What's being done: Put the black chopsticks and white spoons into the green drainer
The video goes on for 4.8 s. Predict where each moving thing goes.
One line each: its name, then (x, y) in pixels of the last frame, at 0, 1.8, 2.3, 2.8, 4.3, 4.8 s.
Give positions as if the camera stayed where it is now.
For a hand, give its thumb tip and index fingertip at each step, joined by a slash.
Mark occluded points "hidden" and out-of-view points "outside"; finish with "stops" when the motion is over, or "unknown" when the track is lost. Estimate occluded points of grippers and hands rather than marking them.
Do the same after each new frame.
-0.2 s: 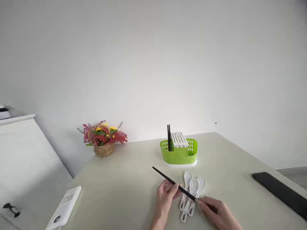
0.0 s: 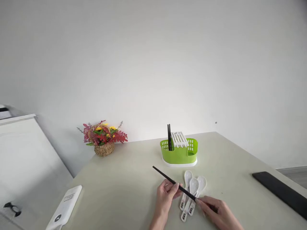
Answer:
pair of black chopsticks: (179, 187) (175, 123) (176, 125) (172, 132) stops
white spoon: (186, 188) (186, 188) (186, 188) (186, 188) (183, 187) (175, 183)
left hand: (179, 184)/(175, 184) (166, 131)/(164, 133) (167, 134)/(166, 135) (161, 159)/(160, 162) (183, 172)/(186, 169) (168, 167)/(171, 167)

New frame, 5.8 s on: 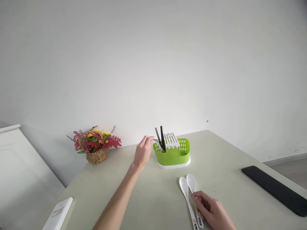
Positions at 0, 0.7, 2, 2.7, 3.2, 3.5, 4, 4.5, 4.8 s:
white spoon: (158, 143) (161, 150) (162, 151) stops
white spoon: (189, 201) (189, 201) (189, 201) (189, 202) (166, 166) (148, 136) (156, 147) (157, 149) (158, 151)
left hand: (152, 141)/(156, 137) (160, 152)/(163, 148) (157, 153)/(157, 148) (184, 183)/(183, 181) (159, 145)/(159, 145) (139, 129)/(139, 128) (153, 146)/(155, 146) (153, 149)/(155, 149) (155, 151)/(158, 150)

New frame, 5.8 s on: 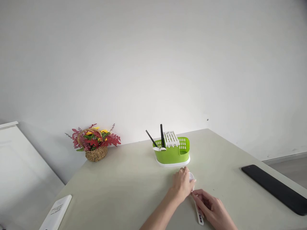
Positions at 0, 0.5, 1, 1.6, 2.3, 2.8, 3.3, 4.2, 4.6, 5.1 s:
white spoon: (196, 197) (174, 181) (147, 138) (152, 145) (174, 137) stops
green utensil drainer: (172, 151) (172, 151) (172, 151) (172, 151) (172, 151) (172, 151) (172, 154) (176, 150) (185, 146) (191, 144)
left hand: (195, 182)/(190, 174) (172, 159)/(175, 159) (138, 135)/(141, 133) (147, 146)/(155, 143) (142, 153)/(145, 152) (146, 195)/(148, 184) (146, 209)/(149, 196) stops
right hand: (193, 195)/(191, 197) (193, 194)/(192, 201) (192, 196)/(192, 201) (192, 194)/(191, 200) (192, 196)/(191, 200) (191, 193)/(190, 194) (176, 163)/(180, 151) (179, 158)/(185, 150) (187, 153)/(194, 146) (197, 158)/(206, 147)

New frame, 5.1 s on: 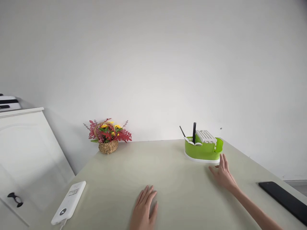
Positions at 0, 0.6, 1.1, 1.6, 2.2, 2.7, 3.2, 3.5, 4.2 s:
left hand: (156, 204)/(158, 192) (153, 201)/(151, 185) (153, 202)/(151, 186) (153, 202)/(152, 186) (153, 202)/(152, 186) (153, 202)/(152, 186) (152, 204)/(151, 187) stops
right hand: (210, 164)/(220, 154) (205, 201)/(206, 184) (206, 201)/(206, 185) (206, 201)/(206, 185) (206, 200)/(206, 185) (207, 202)/(206, 185) (207, 203)/(206, 186) (207, 202)/(206, 186) (211, 180)/(215, 168)

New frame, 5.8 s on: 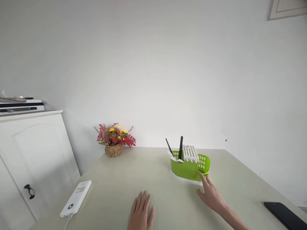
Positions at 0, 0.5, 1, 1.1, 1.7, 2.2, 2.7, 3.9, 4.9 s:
pair of black chopsticks: (170, 148) (170, 148) (170, 148) (170, 148) (162, 158) (140, 174) (114, 193) (132, 186) (132, 186)
bundle of black chopsticks: (181, 148) (181, 148) (181, 148) (181, 148) (163, 158) (141, 174) (115, 193) (136, 185) (136, 185)
white spoon: (180, 161) (180, 161) (180, 161) (180, 161) (180, 161) (180, 161) (180, 161) (168, 172) (176, 173)
white spoon: (173, 158) (173, 158) (173, 158) (173, 158) (173, 158) (173, 158) (173, 158) (161, 169) (160, 157)
green utensil drainer: (189, 166) (178, 177) stops
left hand: (151, 210)/(152, 195) (152, 211)/(152, 196) (142, 160)/(144, 161) (148, 150)/(150, 153) (162, 140)/(163, 145) unknown
right hand: (200, 188)/(198, 172) (194, 209)/(193, 185) (209, 222)/(206, 203) (206, 221)/(204, 203) (207, 220)/(205, 201) stops

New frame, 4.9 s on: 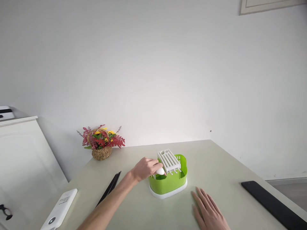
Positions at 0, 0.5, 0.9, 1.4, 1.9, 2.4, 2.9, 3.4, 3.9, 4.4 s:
white spoon: (160, 171) (135, 144) (131, 161) (126, 183) (128, 185) (124, 185) stops
white spoon: (144, 158) (140, 151) (133, 168) (125, 188) (125, 191) (118, 193) stops
white spoon: hidden (138, 154) (129, 171) (119, 192) (118, 193) (114, 192) stops
green utensil drainer: (168, 176) (168, 176) (168, 176) (168, 176) (168, 176) (168, 176) (168, 176) (166, 176) (154, 165) (139, 157)
left hand: (164, 172)/(161, 171) (132, 139)/(131, 147) unknown
right hand: (195, 209)/(192, 192) (195, 209)/(193, 192) (195, 210)/(192, 193) (197, 212)/(194, 193) (197, 212)/(194, 194) (197, 212)/(194, 194) (198, 213)/(194, 195) (198, 214)/(193, 196) (197, 218)/(191, 198) (197, 222)/(191, 198)

